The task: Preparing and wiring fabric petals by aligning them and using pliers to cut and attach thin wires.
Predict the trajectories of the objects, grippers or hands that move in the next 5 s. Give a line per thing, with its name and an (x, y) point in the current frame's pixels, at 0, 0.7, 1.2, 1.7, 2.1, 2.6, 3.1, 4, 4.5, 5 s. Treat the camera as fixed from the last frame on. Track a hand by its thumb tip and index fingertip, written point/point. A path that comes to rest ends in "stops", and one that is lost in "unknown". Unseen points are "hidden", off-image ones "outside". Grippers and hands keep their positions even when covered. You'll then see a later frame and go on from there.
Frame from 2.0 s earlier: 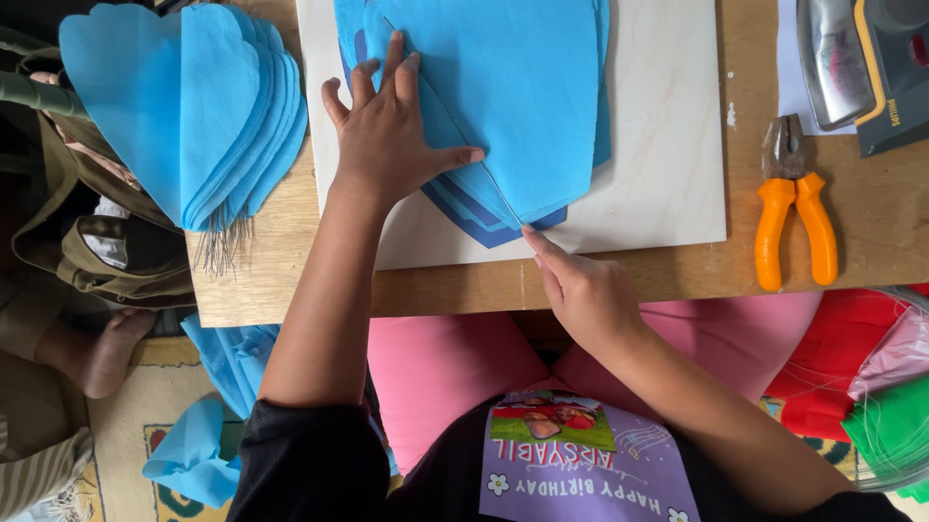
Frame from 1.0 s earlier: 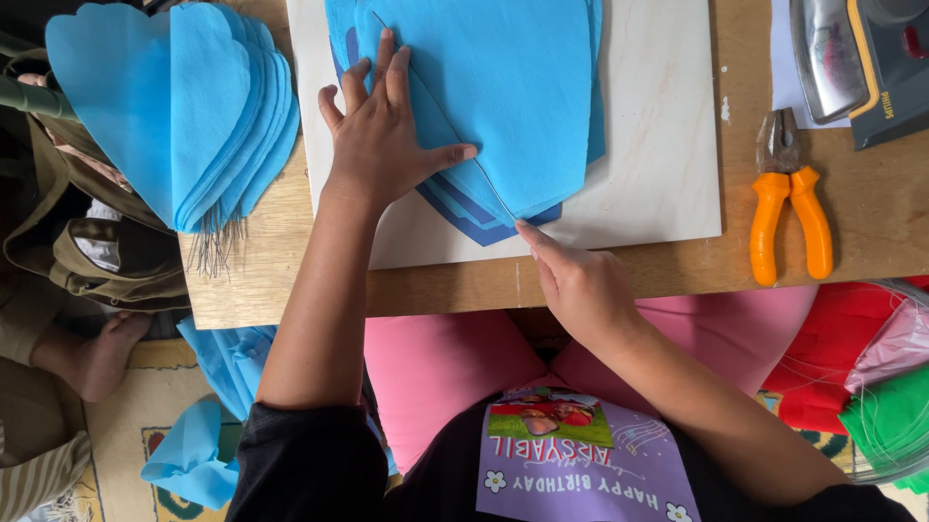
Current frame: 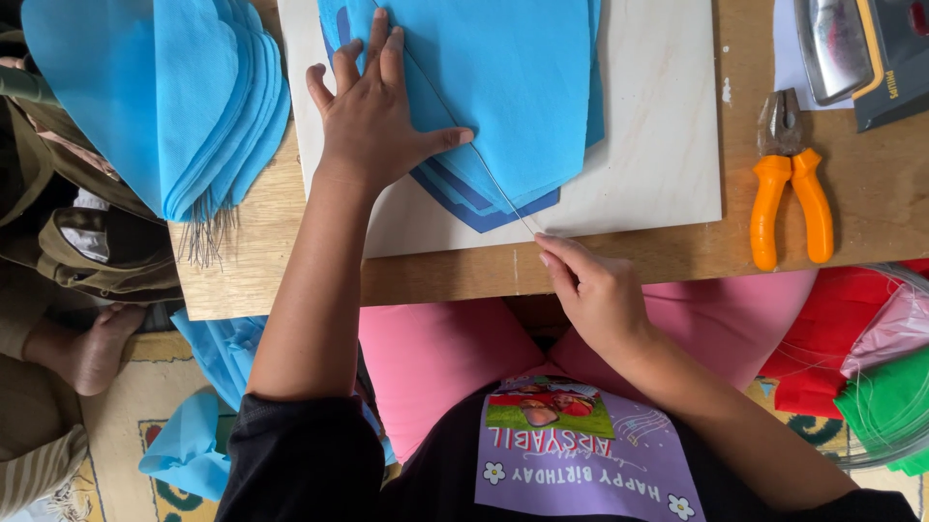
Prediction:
long thin wire strand: (493, 177) (501, 184) (512, 198) (505, 199) (509, 197) (553, 274) (588, 270) (436, 201) (575, 201) (626, 213)
left hand: (474, 136)/(393, 29) (475, 134)/(396, 28) (477, 130)/(400, 25) (474, 132)/(398, 28) (469, 113)/(390, 1) (487, 251)/(513, 254) (573, 314)/(586, 291) (426, 227)/(454, 225) (527, 231)/(565, 247) (401, 370)/(388, 368)
right hand: (549, 256)/(543, 236) (547, 255)/(543, 253) (542, 245)/(546, 252) (544, 249)/(544, 250) (543, 249)/(544, 250) (561, 285)/(561, 280) (608, 266)/(611, 264) (796, 206)/(827, 189) (676, 198)/(656, 189) (687, 234)/(654, 224)

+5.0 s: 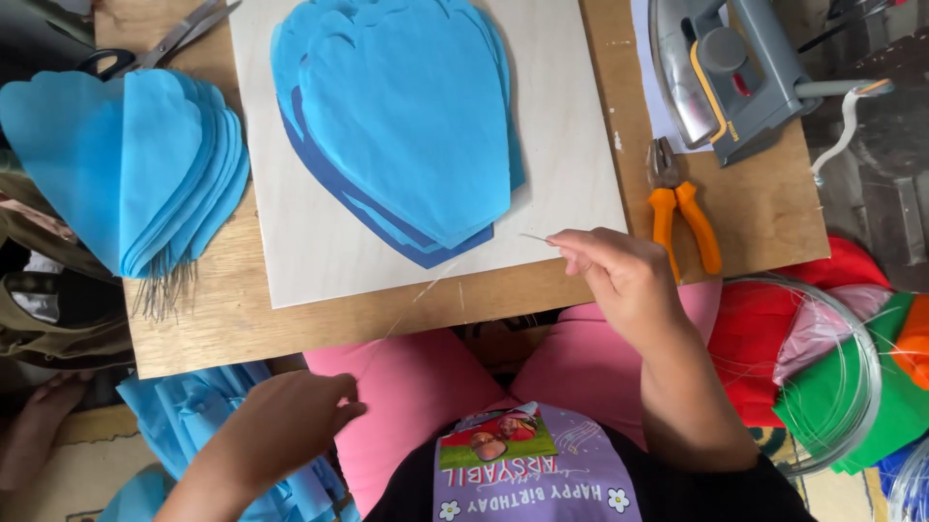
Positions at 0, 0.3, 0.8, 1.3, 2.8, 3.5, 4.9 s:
orange-handled pliers: (674, 199) (674, 199) (674, 196) (709, 187) (570, 310) (563, 313) (535, 267)
long thin wire strand: (537, 238) (503, 281) (504, 266) (498, 258) (522, 271) (521, 273) (513, 233)
left hand: (358, 403)/(346, 404) (443, 333)/(444, 283) (482, 276)/(507, 273) (472, 268)/(490, 268) (508, 283)/(513, 270) (502, 284)/(507, 271) (498, 241)/(509, 250)
right hand: (588, 251)/(558, 243) (577, 276)/(557, 270) (632, 245)/(683, 234) (713, 234)/(717, 230) (578, 337)/(580, 382) (567, 340)/(557, 363) (536, 291)/(533, 334)

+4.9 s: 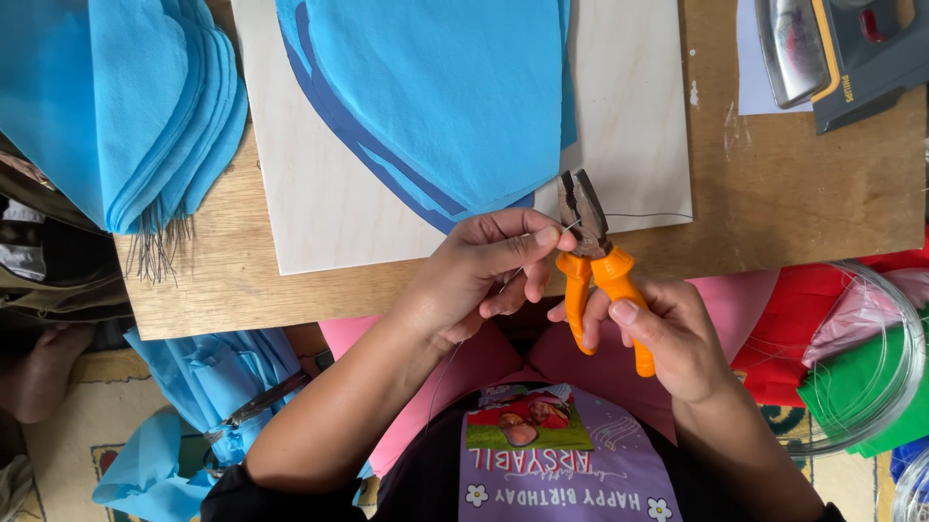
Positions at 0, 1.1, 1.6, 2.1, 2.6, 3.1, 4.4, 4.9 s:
orange-handled pliers: (597, 267) (602, 269) (596, 258) (596, 253) (595, 251) (599, 261) (608, 247) (617, 244)
left hand: (555, 233)/(567, 244) (561, 239)/(573, 246) (556, 228)/(567, 238) (555, 225)/(566, 233) (563, 237)/(575, 245) (562, 248)/(579, 250) (546, 249)/(567, 232) (566, 234)/(591, 260)
right hand: (603, 304)/(590, 349) (609, 306)/(611, 350) (597, 293)/(606, 336) (575, 278)/(589, 320) (569, 286)/(569, 242) (561, 275)/(553, 284) (572, 245)/(592, 243) (584, 247)/(600, 244)

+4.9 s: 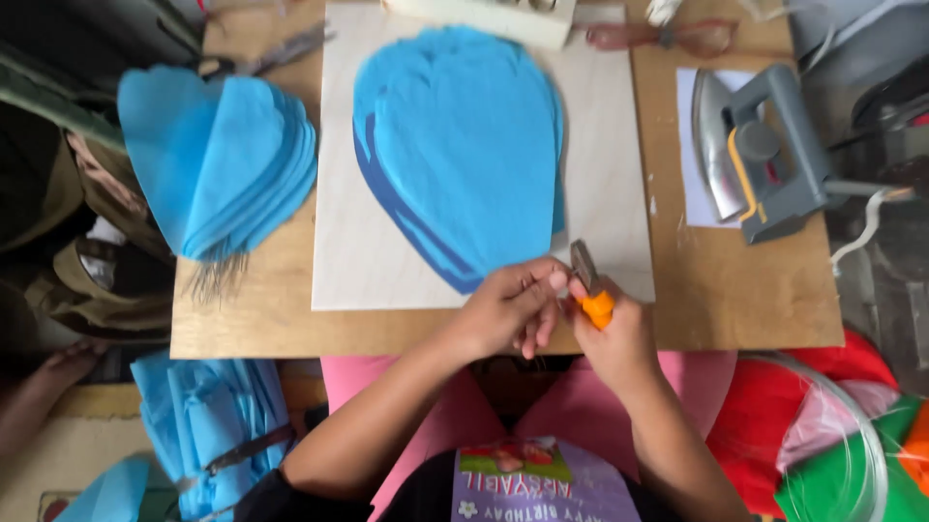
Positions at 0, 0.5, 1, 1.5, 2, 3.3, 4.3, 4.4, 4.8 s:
orange-handled pliers: (594, 300) (585, 280) (581, 264) (588, 270) (584, 265) (605, 291) (614, 158) (596, 155) (574, 155)
long thin wire strand: (570, 274) (577, 245) (569, 232) (600, 237) (569, 240) (652, 281) (583, 276) stops
left hand: (555, 275)/(572, 296) (561, 249)/(578, 272) (551, 237)/(563, 252) (535, 248)/(559, 247) (552, 250)/(563, 256) (604, 273)/(639, 269) (549, 224)/(561, 201) (529, 220)/(536, 199) (511, 211)/(502, 215)
right hand: (569, 301)/(581, 300) (527, 292)/(530, 298) (545, 274)/(560, 273) (564, 257)/(576, 259) (548, 280)/(563, 276) (587, 298)/(575, 303) (601, 165)/(629, 177) (578, 168)/(608, 178) (564, 175)/(587, 151)

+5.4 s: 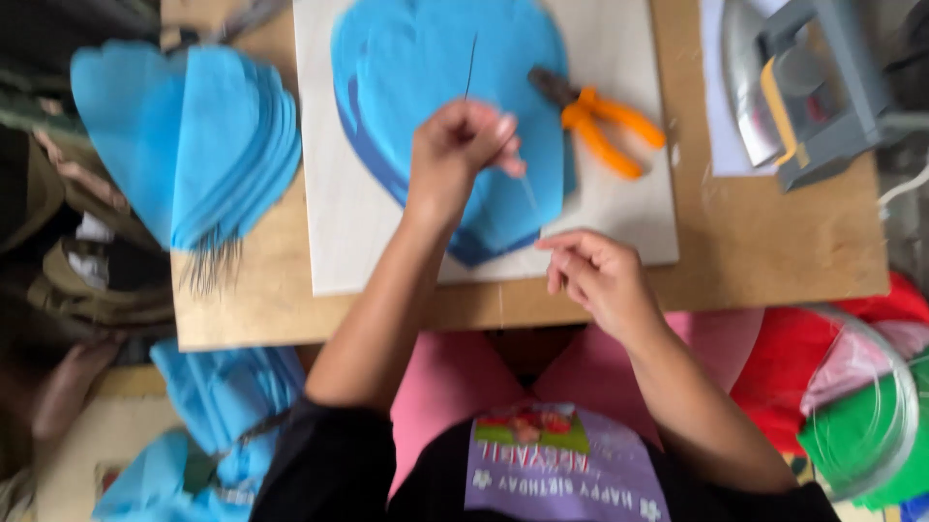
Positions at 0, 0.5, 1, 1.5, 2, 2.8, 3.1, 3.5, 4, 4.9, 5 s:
long thin wire strand: (530, 194) (511, 261) (498, 272) (527, 232) (509, 184) (481, 210) (480, 181) (479, 188) (490, 189) (446, 197) (444, 197)
short thin wire piece: (470, 80) (470, 80) (467, 143) (430, 74) (394, 59) (401, 84) (402, 84) (414, 96) (408, 94) (402, 99) (402, 100)
left hand: (508, 129)/(501, 134) (442, 84)/(440, 114) (467, 77)/(462, 81) (407, 1)/(417, 9) outside/(373, 8) outside/(360, 17) (364, 1)/(365, 18) (390, 10)/(382, 22) (379, 7)/(376, 14) (347, 4)/outside (349, 6)/(356, 1)
right hand: (561, 256)/(544, 248) (520, 275)/(524, 268) (516, 277)/(521, 271) (510, 241)/(509, 237) (489, 235)/(494, 246) (473, 229)/(472, 241) (472, 231)/(473, 243) (467, 246)/(473, 263) (474, 243)/(480, 260) (463, 241)/(464, 244) (463, 242)/(464, 246)

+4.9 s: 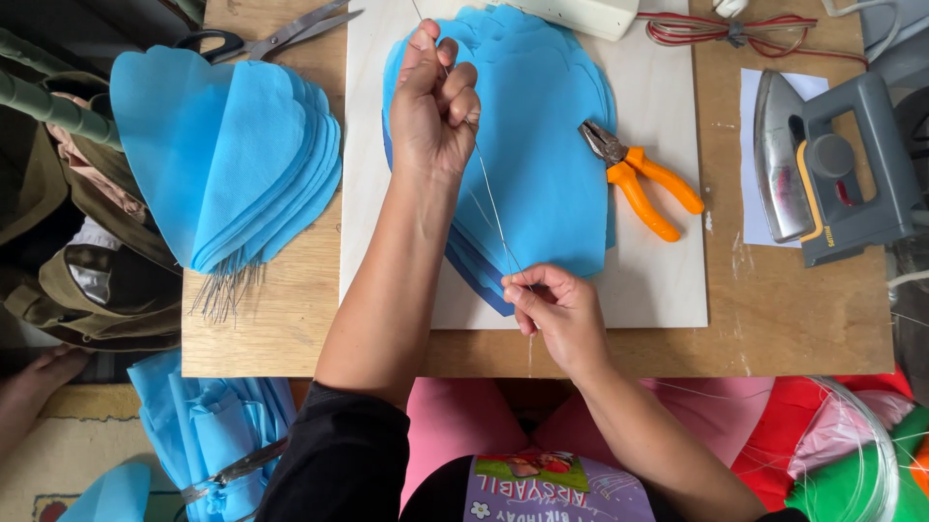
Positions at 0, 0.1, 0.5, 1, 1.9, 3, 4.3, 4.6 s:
long thin wire strand: (498, 241) (497, 240) (512, 243) (505, 249) (602, 195) (599, 153) (594, 185) (594, 187)
short thin wire piece: (475, 141) (473, 141) (478, 134) (473, 145) (594, 136) (591, 110) (593, 97) (593, 99)
left hand: (427, 37)/(433, 33) (427, 38)/(435, 34) (434, 34)/(438, 25) (431, 36)/(436, 30) (607, 174)/(609, 178) (607, 132)/(608, 144) stops
right hand: (511, 288)/(511, 290) (512, 290)/(513, 294) (523, 289)/(513, 295) (516, 289)/(509, 296) (607, 213)/(593, 224) (612, 177)/(604, 181) (592, 193)/(590, 192) (592, 194)/(590, 193)

